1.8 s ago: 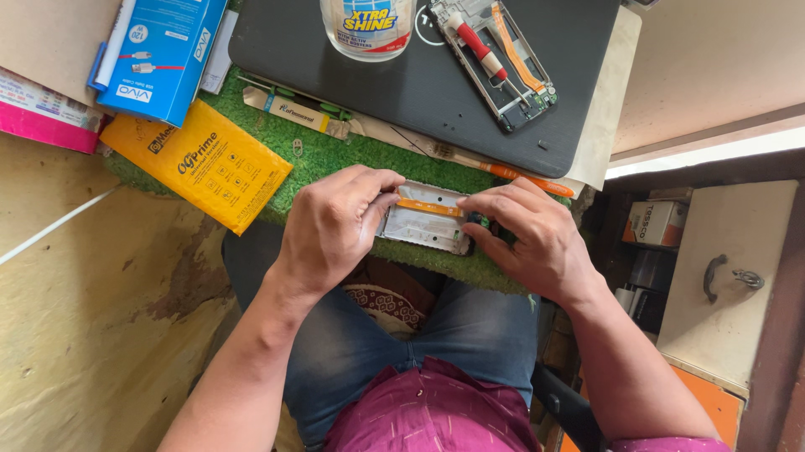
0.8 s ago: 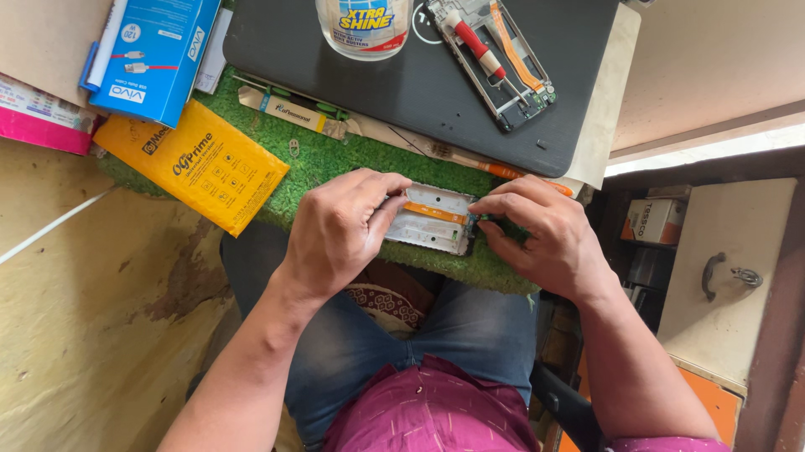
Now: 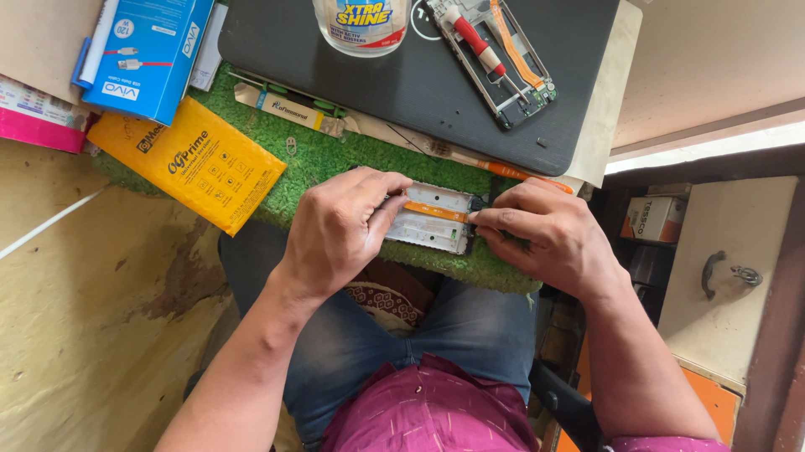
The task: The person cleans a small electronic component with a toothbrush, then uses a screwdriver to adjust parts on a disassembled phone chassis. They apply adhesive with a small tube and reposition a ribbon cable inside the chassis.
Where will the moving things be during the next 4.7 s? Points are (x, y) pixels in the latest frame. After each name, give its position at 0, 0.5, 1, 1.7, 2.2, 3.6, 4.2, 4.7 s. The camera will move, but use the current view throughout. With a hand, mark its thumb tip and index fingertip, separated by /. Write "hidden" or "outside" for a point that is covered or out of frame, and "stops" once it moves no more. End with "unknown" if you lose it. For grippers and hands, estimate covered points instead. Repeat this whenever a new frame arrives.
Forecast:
orange ribbon cable: (435, 211) (433, 210) (434, 212) (445, 213) (445, 213) hidden (412, 187) (401, 189)
left hand: (403, 199)/(404, 182) (399, 199)/(403, 182) (410, 207)/(412, 176) (440, 256)/(436, 227) (441, 254)/(440, 223) (390, 243)/(388, 176) (391, 241)/(398, 186) (394, 239)/(402, 198)
right hand: (485, 233)/(476, 218) (485, 237)/(470, 220) (479, 249)/(469, 227) (504, 229)/(481, 200) (486, 236)/(466, 218) (409, 247)/(401, 185) (408, 266)/(413, 187) (416, 269)/(422, 203)

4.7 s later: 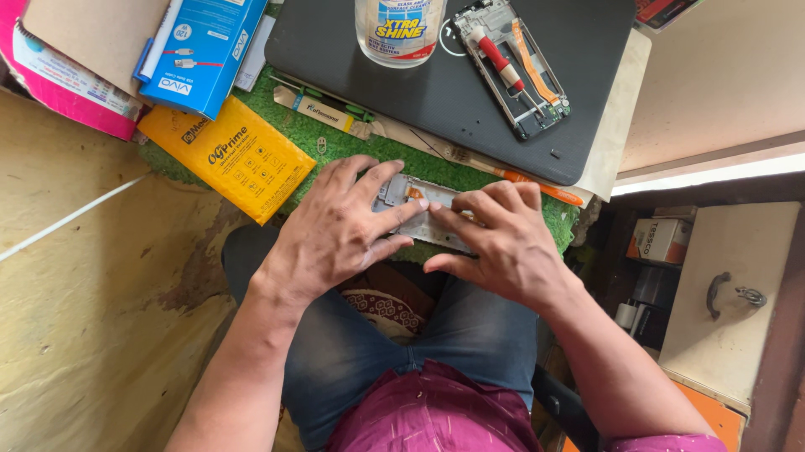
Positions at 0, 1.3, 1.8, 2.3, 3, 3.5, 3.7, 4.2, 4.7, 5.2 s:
orange ribbon cable: (418, 195) (439, 211) (442, 211) (441, 210) (443, 211) (439, 209) (439, 210) (435, 207) (425, 202) (437, 206)
left hand: (408, 241)/(418, 203) (411, 199)/(401, 184) (414, 193)/(402, 193) (413, 193)/(398, 193) (412, 195)/(396, 194) (413, 193)/(397, 195) (415, 193)/(398, 194) (412, 194)/(398, 193) (411, 196)/(396, 195) (412, 199)/(400, 171)
right hand: (427, 271)/(436, 209) (456, 260)/(456, 224) (455, 264)/(454, 224) (449, 272)/(446, 224) (466, 265)/(477, 222) (450, 278)/(447, 218) (451, 274)/(445, 220) (444, 278)/(443, 219) (436, 287)/(429, 213) (426, 290)/(420, 206)

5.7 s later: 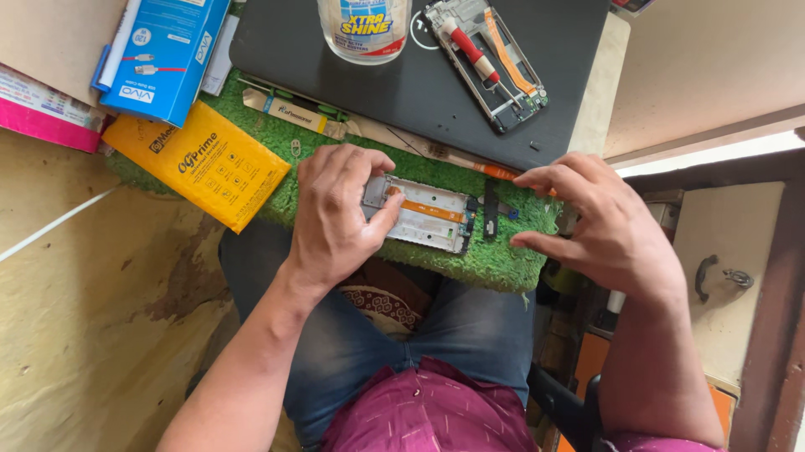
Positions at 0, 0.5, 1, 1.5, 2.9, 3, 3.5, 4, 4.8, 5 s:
orange ribbon cable: (430, 210) (448, 215) (448, 215) (448, 215) (448, 215) (448, 215) (448, 215) (448, 215) (454, 208) (447, 204)
black plastic speaker cover: (491, 208) (491, 208) (491, 208) (493, 219) (463, 229) (465, 228) (463, 229) (462, 229) (465, 233) (467, 241)
left hand: (397, 196)/(386, 169) (436, 258)/(440, 213) (434, 262)/(445, 206) (433, 259)/(444, 205) (436, 255)/(463, 222) (435, 255)/(464, 224) (434, 256)/(464, 225) (438, 253)/(461, 223) (450, 256)/(464, 217) (452, 247)/(466, 227)
right hand: (511, 241)/(518, 177) (487, 248)/(495, 180) (487, 252)/(493, 183) (492, 252)/(499, 186) (455, 257)/(467, 193) (455, 258)/(468, 194) (457, 257)/(471, 192) (453, 259)/(467, 189) (474, 218)/(473, 206) (472, 225)/(473, 214)

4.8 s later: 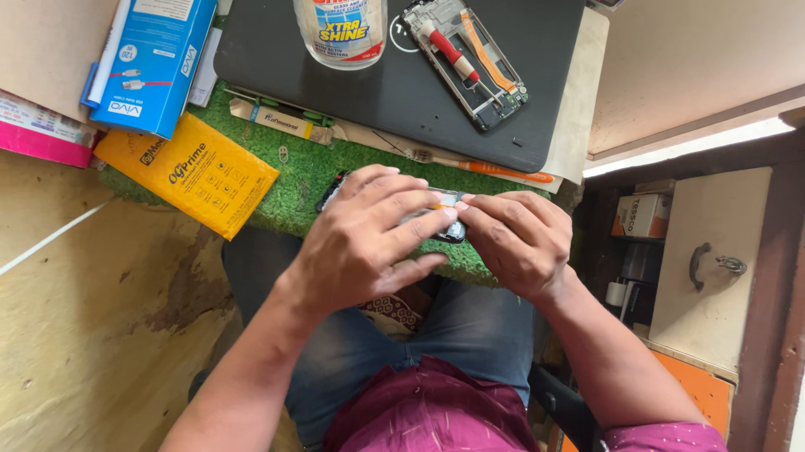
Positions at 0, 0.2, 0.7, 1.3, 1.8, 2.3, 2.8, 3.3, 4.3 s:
silver phone chassis: (396, 207) (395, 208) (413, 217) (418, 221) (431, 224) (406, 185) (426, 160) (399, 203) (410, 210)
orange ribbon cable: (434, 206) (426, 202) (404, 189) (416, 191) (434, 197) (426, 208) (444, 184) (420, 207) (411, 212)
black plastic speaker cover: (454, 231) (456, 239) (453, 247) (444, 255) (454, 259) (458, 256) (451, 237) (460, 222) (451, 224)
left hand: (440, 254)/(452, 215) (442, 245)/(454, 225) (444, 247)/(437, 238) (435, 250)/(444, 237) (445, 268)/(453, 240) (429, 272)/(446, 259) (419, 249)/(438, 242) (449, 262)/(457, 239) (409, 217)/(403, 193)
right hand: (463, 216)/(461, 204) (461, 223)/(461, 211) (471, 234)/(469, 216) (463, 251)/(468, 226) (478, 247)/(477, 234) (477, 259)/(462, 235) (472, 220)/(479, 233) (465, 199)/(459, 187) (524, 143)/(528, 137)

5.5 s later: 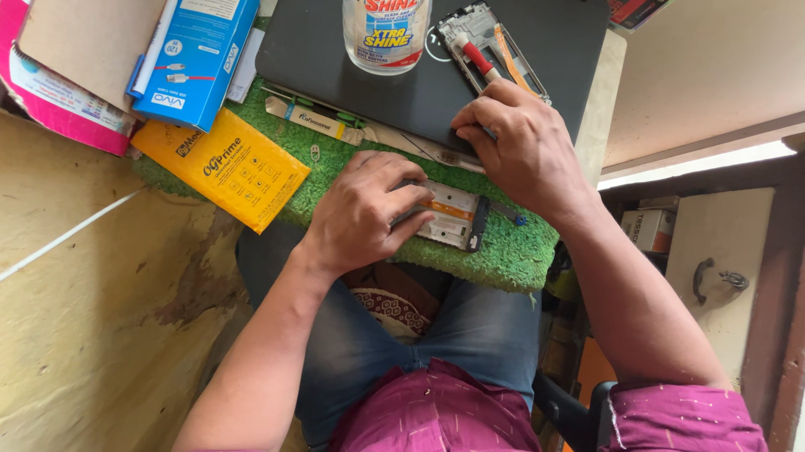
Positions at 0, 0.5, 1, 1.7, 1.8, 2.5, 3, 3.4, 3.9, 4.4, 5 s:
red and white screwdriver: (479, 60) (479, 60) (479, 60) (479, 60) (479, 60) (479, 60) (479, 60) (479, 60) (479, 61) (573, 76) (558, 180)
left hand: (431, 219)/(425, 199) (431, 218)/(426, 199) (448, 245)/(444, 185) (463, 267)/(465, 211) (461, 268)/(465, 212) (463, 268)/(469, 210) (459, 267)/(469, 208) (458, 266)/(467, 209) (461, 265)/(469, 207) (462, 264)/(483, 209) (457, 264)/(476, 209)
right hand: (461, 126)/(463, 123) (460, 118)/(462, 120) (491, 148)/(509, 146) (499, 216)/(496, 203) (499, 216)/(497, 203) (496, 213)/(496, 204) (524, 208)/(526, 196) (527, 195)/(528, 184) (482, 90)/(492, 63) (565, 111)/(588, 62) (538, 191)/(596, 156)

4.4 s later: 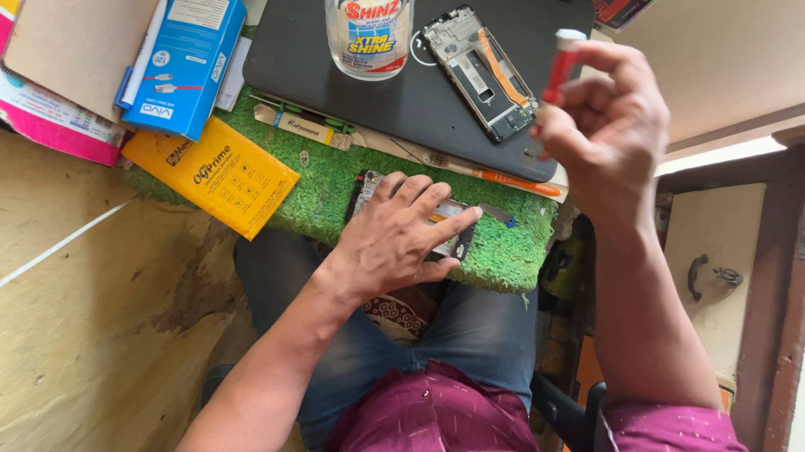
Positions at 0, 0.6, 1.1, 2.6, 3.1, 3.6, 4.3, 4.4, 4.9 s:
red and white screwdriver: (557, 78) (547, 181) (535, 184) (536, 184) (535, 184) (541, 185) (569, 190) (589, 197) (510, 242)
left hand: (456, 266)/(475, 210) (451, 265)/(468, 211) (451, 268)/(467, 214) (452, 267)/(467, 214) (453, 268)/(467, 215) (450, 262)/(462, 207) (445, 259)/(455, 204) (449, 264)/(461, 209) (449, 266)/(464, 210)
right hand: (553, 111)/(574, 63) (530, 191)/(586, 155) (516, 199)/(568, 154) (522, 196)/(576, 166) (519, 197)/(570, 164) (525, 199)/(577, 163) (559, 201)/(606, 159) (569, 201)/(598, 161) (498, 252)/(497, 243)

